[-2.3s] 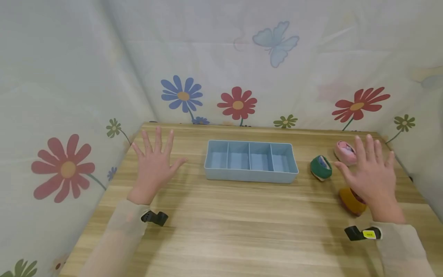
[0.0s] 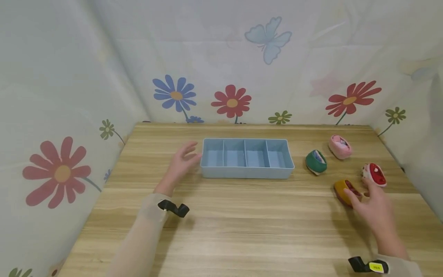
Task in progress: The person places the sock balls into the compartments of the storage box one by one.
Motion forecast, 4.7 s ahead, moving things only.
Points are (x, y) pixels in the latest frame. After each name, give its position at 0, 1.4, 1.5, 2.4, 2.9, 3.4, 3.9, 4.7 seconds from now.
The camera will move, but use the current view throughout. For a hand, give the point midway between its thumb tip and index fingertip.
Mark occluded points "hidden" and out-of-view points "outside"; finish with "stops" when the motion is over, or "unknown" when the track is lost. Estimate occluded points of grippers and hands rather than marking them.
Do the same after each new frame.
mustard yellow sock ball: (347, 192) (346, 191) (346, 191) (339, 178) (331, 173) (322, 165) (311, 160) (291, 156)
right hand: (345, 183) (339, 191) (339, 191) (331, 177) (325, 171) (316, 165) (307, 160) (286, 157)

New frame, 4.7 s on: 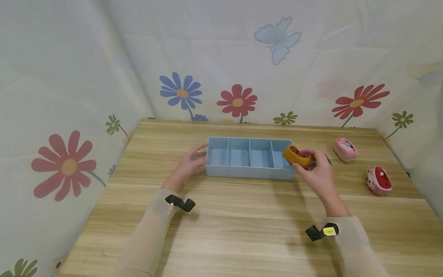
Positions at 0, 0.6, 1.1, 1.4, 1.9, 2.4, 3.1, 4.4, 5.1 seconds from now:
mustard yellow sock ball: (298, 157) (285, 154) (271, 153) (263, 152) (252, 151) (243, 150) (233, 148) (220, 147) (216, 156)
right hand: (292, 158) (278, 155) (266, 154) (258, 154) (246, 153) (238, 151) (226, 149) (215, 148) (215, 147)

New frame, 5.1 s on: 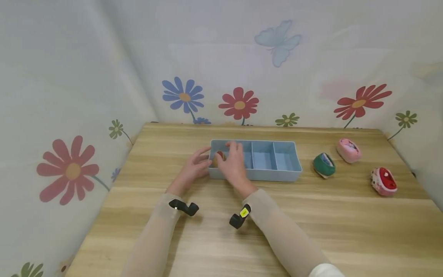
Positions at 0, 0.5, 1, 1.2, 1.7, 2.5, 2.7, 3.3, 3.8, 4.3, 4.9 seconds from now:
right hand: (217, 149) (224, 145) (234, 145) (239, 145) (254, 143) (274, 145) (278, 145) (292, 147) (302, 150) (314, 152) (325, 155)

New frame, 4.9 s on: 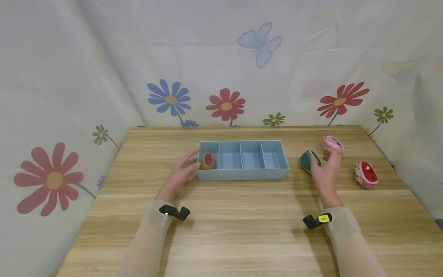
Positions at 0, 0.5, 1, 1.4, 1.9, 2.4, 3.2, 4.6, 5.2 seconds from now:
green sock ball: (309, 161) (309, 160) (309, 160) (309, 160) (311, 158) (307, 151) (286, 140) (260, 142) (248, 143)
right hand: (310, 152) (309, 155) (306, 159) (304, 159) (306, 156) (302, 149) (281, 140) (256, 142) (243, 144)

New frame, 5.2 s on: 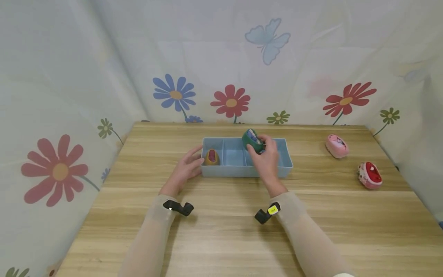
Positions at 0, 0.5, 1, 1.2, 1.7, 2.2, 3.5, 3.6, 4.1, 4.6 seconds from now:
green sock ball: (253, 141) (243, 143) (237, 145) (233, 148) (232, 152) stops
right hand: (248, 141) (238, 144) (232, 145) (229, 146) (230, 146) (240, 144) (271, 144) (273, 144) (286, 145) (297, 146)

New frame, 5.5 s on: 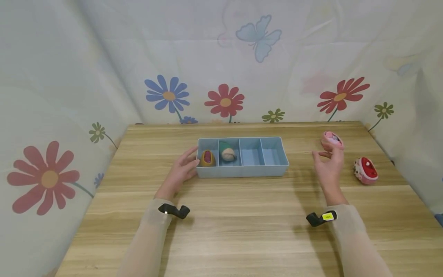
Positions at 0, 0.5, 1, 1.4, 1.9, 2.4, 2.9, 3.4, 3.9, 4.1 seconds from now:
right hand: (312, 148) (324, 149) (337, 151) (344, 153) (357, 154) (365, 157) (363, 161) (360, 165) (357, 169) (356, 169)

